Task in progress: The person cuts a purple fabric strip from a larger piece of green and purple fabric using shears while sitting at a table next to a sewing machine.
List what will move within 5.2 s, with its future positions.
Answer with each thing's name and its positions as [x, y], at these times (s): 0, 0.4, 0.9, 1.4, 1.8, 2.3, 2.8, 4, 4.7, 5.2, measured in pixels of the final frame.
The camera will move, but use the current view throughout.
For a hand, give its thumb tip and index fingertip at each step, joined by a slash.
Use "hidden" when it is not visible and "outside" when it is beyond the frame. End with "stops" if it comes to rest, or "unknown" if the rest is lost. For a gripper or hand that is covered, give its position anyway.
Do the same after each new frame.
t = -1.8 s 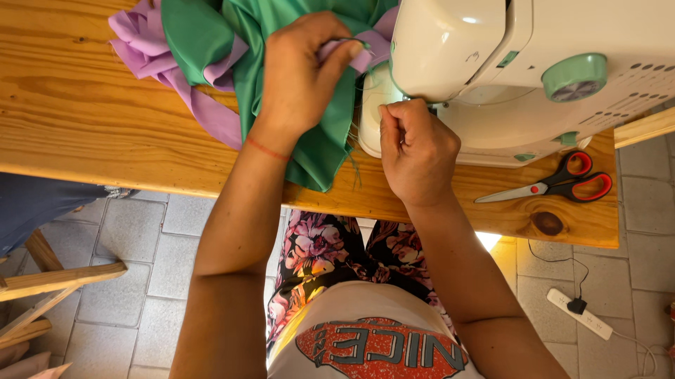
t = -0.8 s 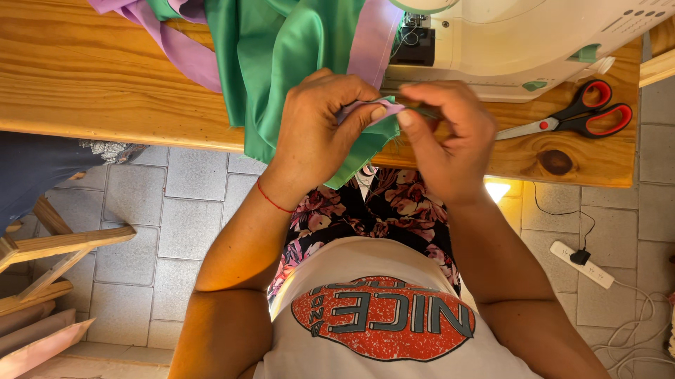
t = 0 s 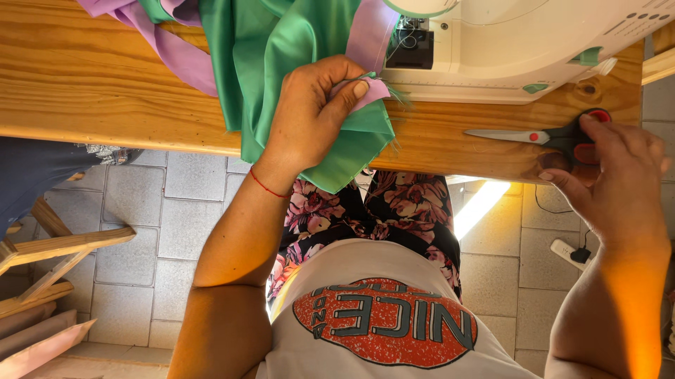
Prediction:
green satin fabric with purple trim: [283, 58] [280, 57] [281, 63] [276, 61] [269, 57] [268, 54] [270, 53] [270, 55] [300, 82] [308, 111]
scissors with black and red handles: [548, 138] [542, 141] [540, 154] [507, 175] [441, 169] [420, 158] [418, 159] [465, 150] [499, 126] [489, 148]
left hand: [366, 83]/[364, 99] [365, 99]/[378, 102] [365, 106]/[379, 111] [373, 121]/[374, 117] [366, 108]/[361, 107] [366, 111]/[365, 106] [373, 116]/[366, 109] [377, 120]/[370, 115] [423, 196]/[415, 197] [422, 211]/[428, 209]
right hand: [544, 178]/[587, 121] [587, 174]/[582, 142] [559, 184]/[579, 173] [472, 221]/[521, 182] [455, 209]/[476, 173] [407, 211]/[443, 181] [406, 207]/[449, 187] [441, 185]/[468, 168] [533, 149]/[547, 113] [404, 238]/[400, 192]

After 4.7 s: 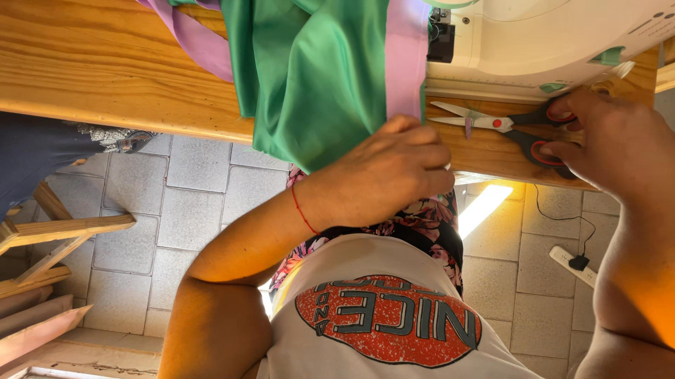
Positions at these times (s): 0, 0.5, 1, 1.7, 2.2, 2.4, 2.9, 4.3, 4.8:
green satin fabric with purple trim: [322, 68] [326, 98] [336, 116] [333, 123] [332, 117] [332, 115] [335, 131] [332, 129] [331, 128]
scissors with black and red handles: [512, 124] [506, 142] [506, 142] [501, 135] [509, 154] [508, 164] [455, 267] [436, 245] [435, 244]
left hand: [439, 187]/[430, 189] [437, 202]/[443, 201] [388, 174]/[393, 173] [398, 176]/[397, 173] [400, 174]/[400, 170] [401, 175]/[401, 172] [402, 175]/[402, 178] [393, 180]/[398, 180] [397, 179]/[401, 179]
right hand: [544, 150]/[560, 114] [414, 230]/[412, 185] [403, 199]/[407, 180] [549, 164]/[542, 124] [528, 189]/[555, 169] [531, 201]/[553, 184] [491, 321]/[448, 294] [442, 272]/[432, 276] [443, 278]/[434, 277]

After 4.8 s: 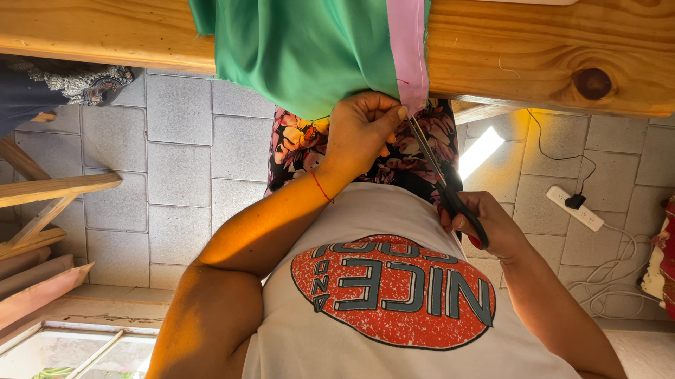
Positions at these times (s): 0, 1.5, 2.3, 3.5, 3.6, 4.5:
scissors with black and red handles: [444, 183] [437, 188] [430, 180] stops
left hand: [401, 110]/[406, 110] [411, 117]/[409, 132] [412, 119]/[410, 132] [408, 117]/[407, 133] [412, 118]/[409, 134] [416, 126]/[411, 131]
right hand: [451, 219]/[439, 219] [429, 229]/[425, 221] [422, 218]/[418, 209] [424, 218]/[413, 204] stops

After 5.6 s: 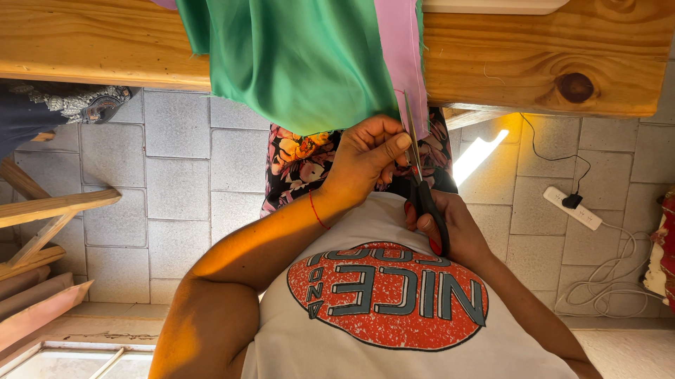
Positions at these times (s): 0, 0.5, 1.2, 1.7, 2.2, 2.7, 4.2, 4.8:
scissors with black and red handles: [420, 181] [419, 180] [420, 173] [419, 171] [414, 173] [413, 173] [411, 159] [411, 162]
left hand: [407, 137]/[409, 139] [408, 137]/[411, 137] [409, 134]/[412, 132] [410, 139]/[410, 132] [388, 100]/[390, 100] [386, 94]/[387, 101] [392, 104]/[394, 108] [393, 104]/[394, 110]
right hand: [417, 213]/[408, 221] [413, 212]/[413, 224] [412, 206]/[410, 220] [412, 204]/[410, 221] [404, 207]/[410, 221] [401, 211]/[410, 221] [397, 188]/[403, 207] [404, 194]/[403, 211]

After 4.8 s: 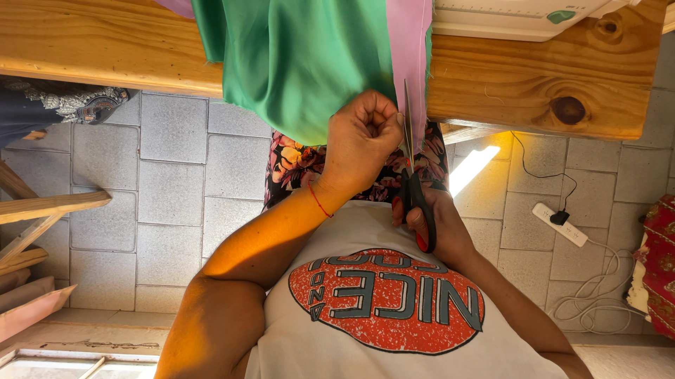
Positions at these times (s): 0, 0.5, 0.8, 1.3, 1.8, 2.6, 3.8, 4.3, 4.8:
scissors with black and red handles: [411, 173] [411, 174] [411, 174] [411, 172] [412, 160] [410, 161] [407, 165] [410, 156] [408, 158]
left hand: [395, 117]/[396, 123] [395, 118]/[396, 122] [395, 116]/[396, 122] [396, 116]/[396, 122] [396, 123]/[397, 129] [396, 121]/[397, 127] [391, 95]/[392, 107] [396, 105]/[395, 116] [395, 107]/[393, 118]
right hand: [404, 203]/[402, 220] [402, 202]/[401, 225] [404, 201]/[397, 222] [399, 201]/[402, 218] [403, 195]/[404, 208] [400, 192]/[401, 210] [397, 196]/[401, 214] [397, 192]/[400, 205] [397, 190]/[401, 206]

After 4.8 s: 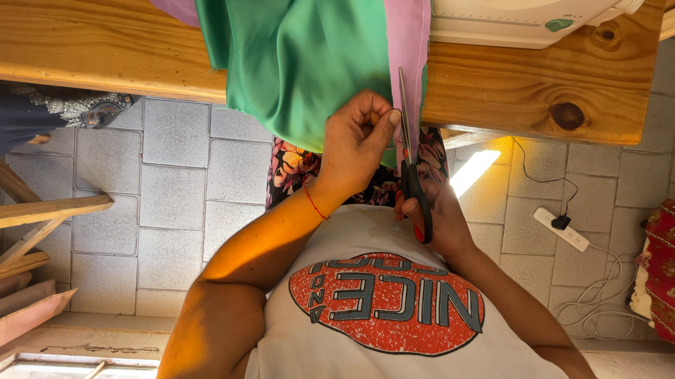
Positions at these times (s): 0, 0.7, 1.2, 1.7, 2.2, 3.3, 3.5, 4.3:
left hand: [394, 112]/[393, 123] [385, 93]/[387, 105] [385, 95]/[387, 108] [388, 95]/[389, 109] [387, 95]/[389, 109] [389, 105]/[391, 119] [386, 96]/[389, 109] [391, 83]/[391, 97]

